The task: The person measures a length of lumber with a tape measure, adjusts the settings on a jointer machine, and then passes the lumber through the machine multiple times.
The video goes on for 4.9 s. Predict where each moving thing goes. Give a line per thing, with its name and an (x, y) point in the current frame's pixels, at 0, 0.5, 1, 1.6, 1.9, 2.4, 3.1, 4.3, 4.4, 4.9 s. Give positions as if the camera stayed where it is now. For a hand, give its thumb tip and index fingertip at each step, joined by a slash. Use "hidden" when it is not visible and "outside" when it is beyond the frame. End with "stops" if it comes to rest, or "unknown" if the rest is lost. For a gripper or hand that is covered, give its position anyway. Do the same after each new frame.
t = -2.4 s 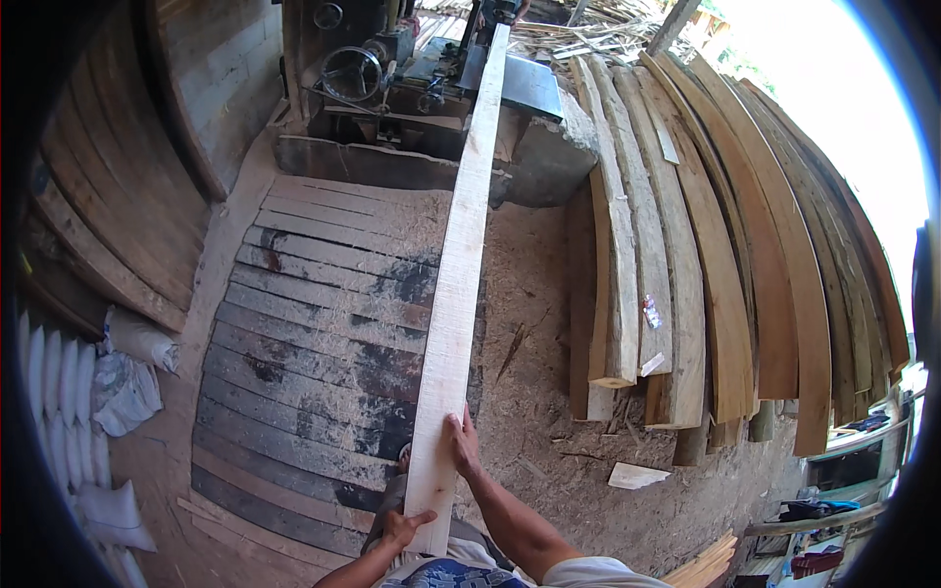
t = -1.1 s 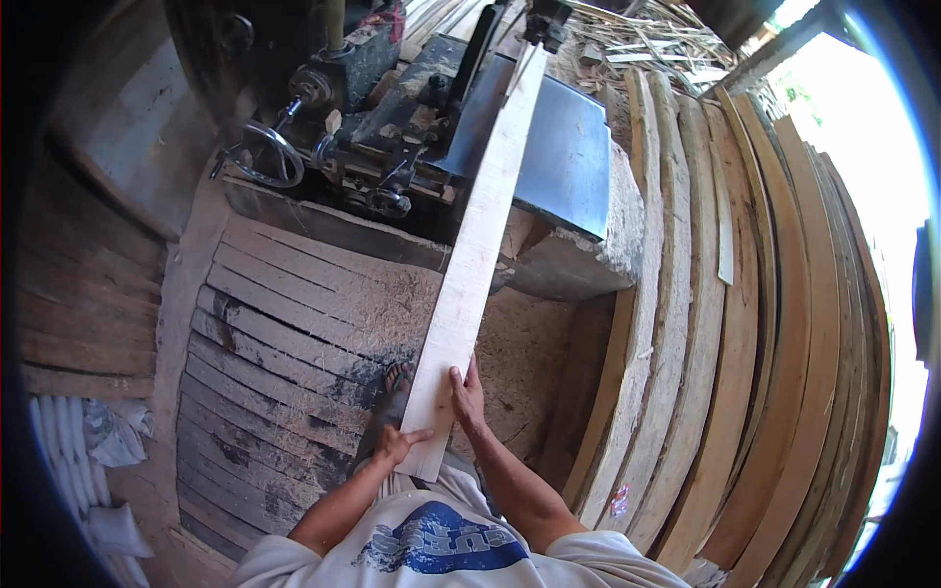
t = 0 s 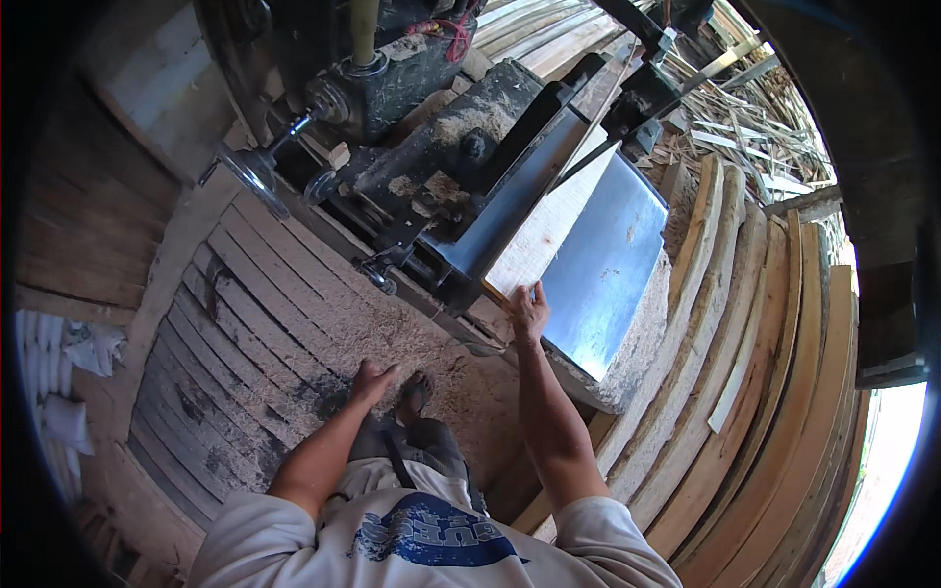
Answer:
long pale sawn plank: (566, 198) (582, 153) (582, 153) (582, 153) (450, 314) (329, 552) outside outside outside outside
left hand: (397, 368)/(377, 369) (326, 410)/(308, 416) (299, 429)/(283, 427) (234, 532)/(229, 529) (191, 510)/(195, 515) (210, 573)/(207, 568) outside outside outside outside
right hand: (522, 285)/(530, 278) (523, 317)/(542, 296) (495, 391)/(523, 375) (419, 442)/(453, 430) (351, 470)/(385, 460) outside/(308, 587) outside outside outside outside

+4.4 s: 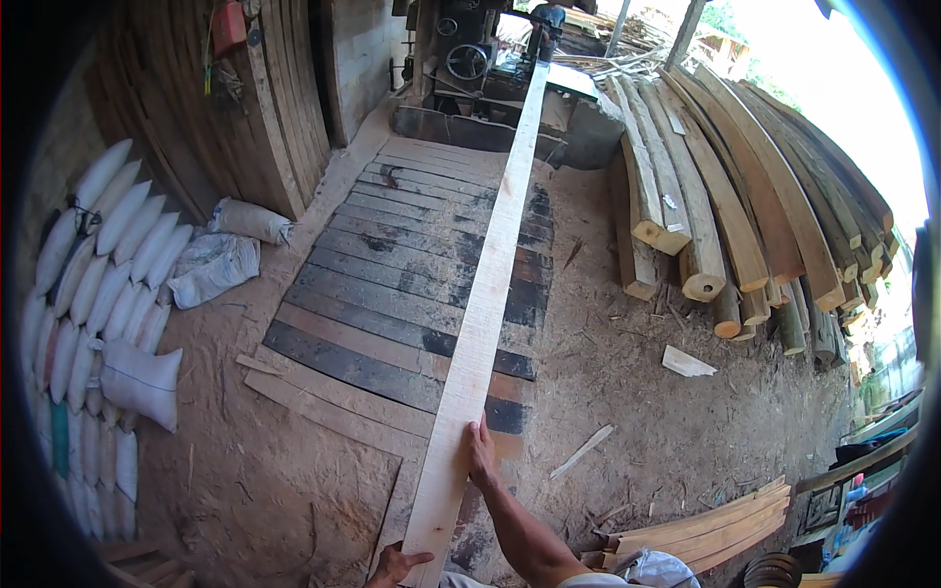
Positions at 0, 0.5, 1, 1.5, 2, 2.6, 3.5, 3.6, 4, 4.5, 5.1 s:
long pale sawn plank: (493, 272) (504, 211) (516, 150) (528, 121) (532, 98) (537, 82) (540, 58) (540, 58) hidden hidden hidden
left hand: (429, 551)/(423, 542) (457, 446)/(449, 444) (491, 309)/(481, 312) (513, 211)/(507, 217) (523, 154)/(518, 163) (535, 104)/(533, 112) (501, 140)/(490, 142) (502, 138)/(490, 141) (540, 151)/(533, 154) (563, 188)/(557, 188) (691, 255)/(681, 257)
right hand: (469, 422)/(476, 409) (496, 316)/(497, 313) (516, 213)/(517, 217) (528, 160)/(530, 165) (531, 135)/(535, 140) (537, 117)/(537, 122) (548, 174)/(553, 182) (558, 192)/(563, 202) (528, 213)/(526, 228) (588, 257)/(581, 266) (607, 319)/(583, 324)

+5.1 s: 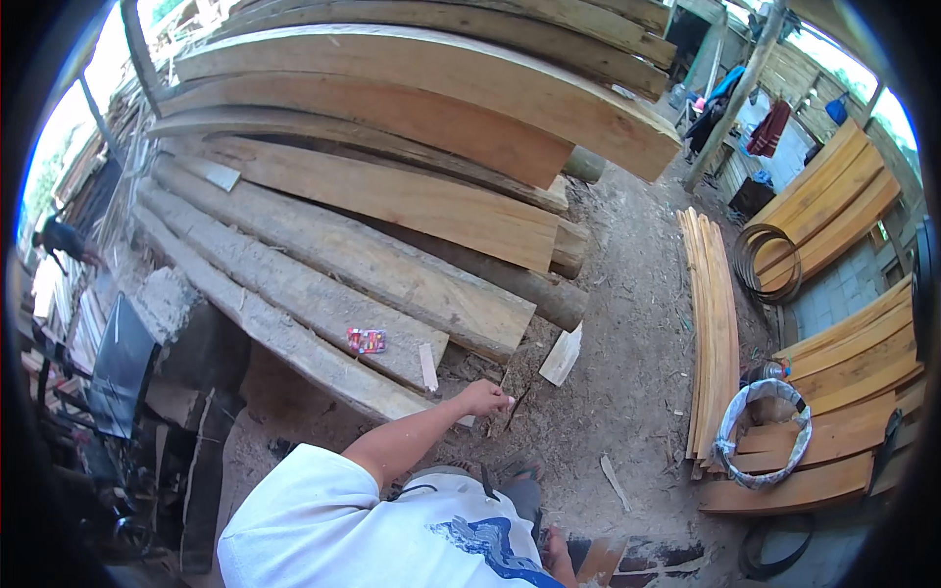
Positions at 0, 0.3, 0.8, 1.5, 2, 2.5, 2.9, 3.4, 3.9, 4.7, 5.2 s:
rough narrow beam with a knot: (456, 4) (456, 4) (456, 4) (456, 4) (475, 21) (471, 37) (410, 85) (406, 121) (398, 141) (343, 240) (334, 240)
left hand: (512, 402)/(500, 407) (500, 416)/(485, 420) (551, 368)/(538, 375) (567, 230)/(556, 234) (589, 81)/(583, 90) (547, 73)/(553, 77) (509, 80)/(519, 81) (546, 198)/(544, 198) (524, 263)/(540, 280) (481, 357)/(464, 393) (461, 410)/(448, 444)
right hand: (552, 526)/(543, 539) (581, 486)/(577, 491) (629, 288)/(623, 296) (671, 42)/(659, 44) (630, 21)/(619, 26) (614, 34)/(622, 28) (564, 99)/(560, 62) (597, 181)/(546, 188) (558, 255)/(547, 219) (579, 308)/(566, 300) (631, 297)/(624, 293)

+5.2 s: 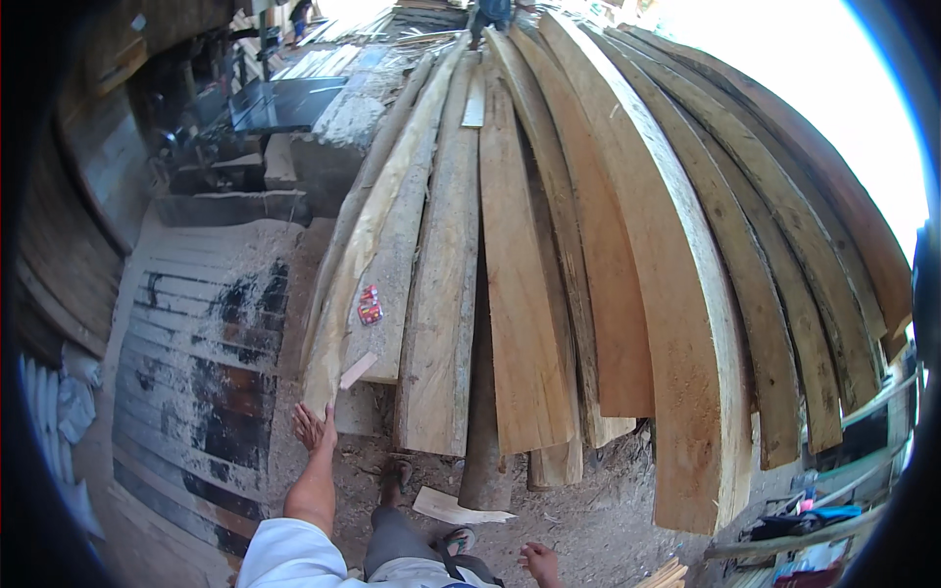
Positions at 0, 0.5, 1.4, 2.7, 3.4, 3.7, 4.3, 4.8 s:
rough narrow beam with a knot: (375, 213) (325, 225) stops
rough narrow brown beam: (720, 213) (720, 213) (720, 213) (736, 272) (370, 239) stops
thick wide timber beam: (665, 243) (665, 243) (665, 243) (665, 243) (665, 243) (665, 243) (665, 243) (691, 284)
left hand: (329, 408)/(298, 405) (343, 411)/(333, 427) (424, 512)/(413, 522) (610, 427)/(591, 420) (509, 414)/(477, 397) (315, 475)/(318, 493) (325, 440)/(329, 447) (368, 533)/(358, 530)
right hand: (518, 549)/(524, 540) (689, 579)/(678, 578) (722, 509)/(719, 499) (806, 487)/(796, 453) (531, 509)/(542, 494) (547, 552)/(547, 551) (736, 533)/(726, 525) (748, 494)/(737, 473)

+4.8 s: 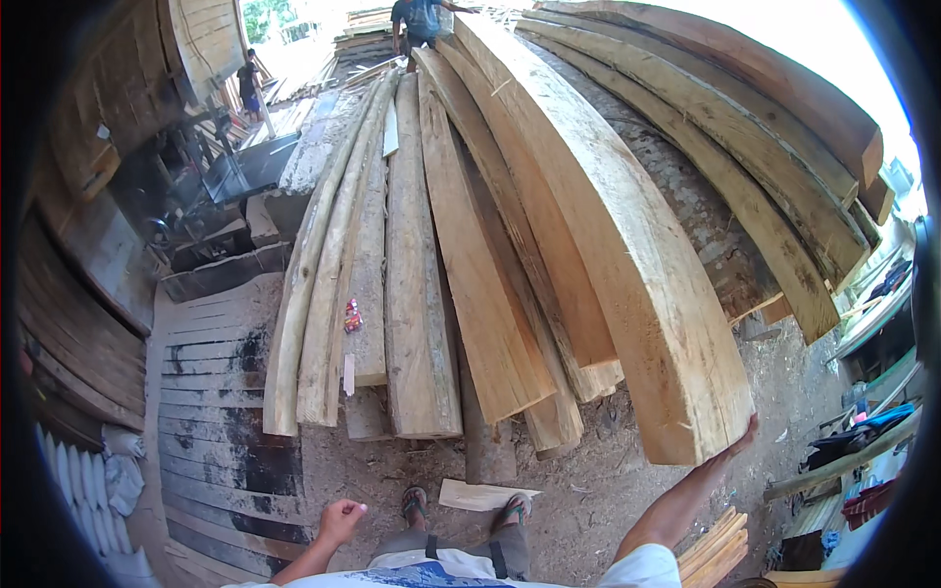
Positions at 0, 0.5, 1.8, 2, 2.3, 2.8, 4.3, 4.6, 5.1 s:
thick wide timber beam: (610, 213) (485, 287) (353, 277) stops
wide reddish-brown slab: (537, 213) (537, 213) (537, 213) (537, 213) (537, 213) (440, 238) (433, 206) stops
left hand: (365, 507)/(359, 507) (460, 460)/(457, 449) (225, 552)/(227, 548) (213, 520)/(215, 519) (223, 502)/(223, 502) (246, 515)/(249, 526) (233, 478)/(241, 485) (239, 473)/(243, 478) (201, 530)/(205, 537)
right hand: (755, 414)/(736, 395) (601, 513)/(608, 484) (485, 537)/(484, 546) (532, 463)/(530, 474) (547, 362)/(561, 375) (535, 340)/(554, 358) (348, 469)/(357, 482) (363, 474)/(363, 487) (322, 451)/(322, 463)

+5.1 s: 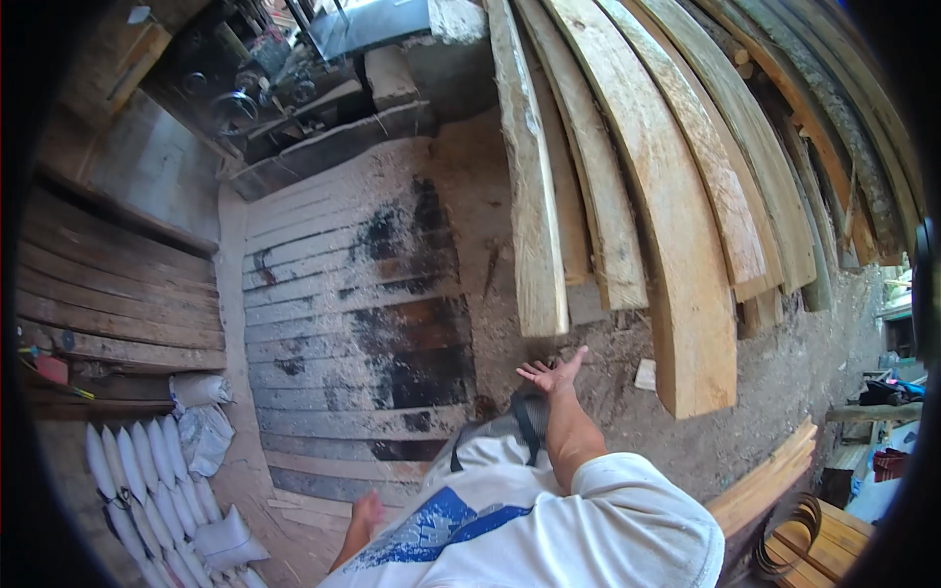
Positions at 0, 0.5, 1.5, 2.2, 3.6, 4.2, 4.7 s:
rough narrow beam with a knot: (529, 154) (527, 114) (371, 102) (351, 124) (356, 291) (392, 460) (383, 529)
left hand: (376, 488)/(380, 495) (361, 406)/(363, 411) (423, 298)/(385, 309) (361, 294)/(383, 292) (399, 476)/(418, 463) (421, 574)/(463, 565) outside
right hand: (588, 343)/(557, 357) (585, 333)/(567, 324) (441, 346)/(424, 334) (404, 333)/(417, 341) (412, 460)/(422, 434) (442, 569)/(465, 545) outside/(444, 583)

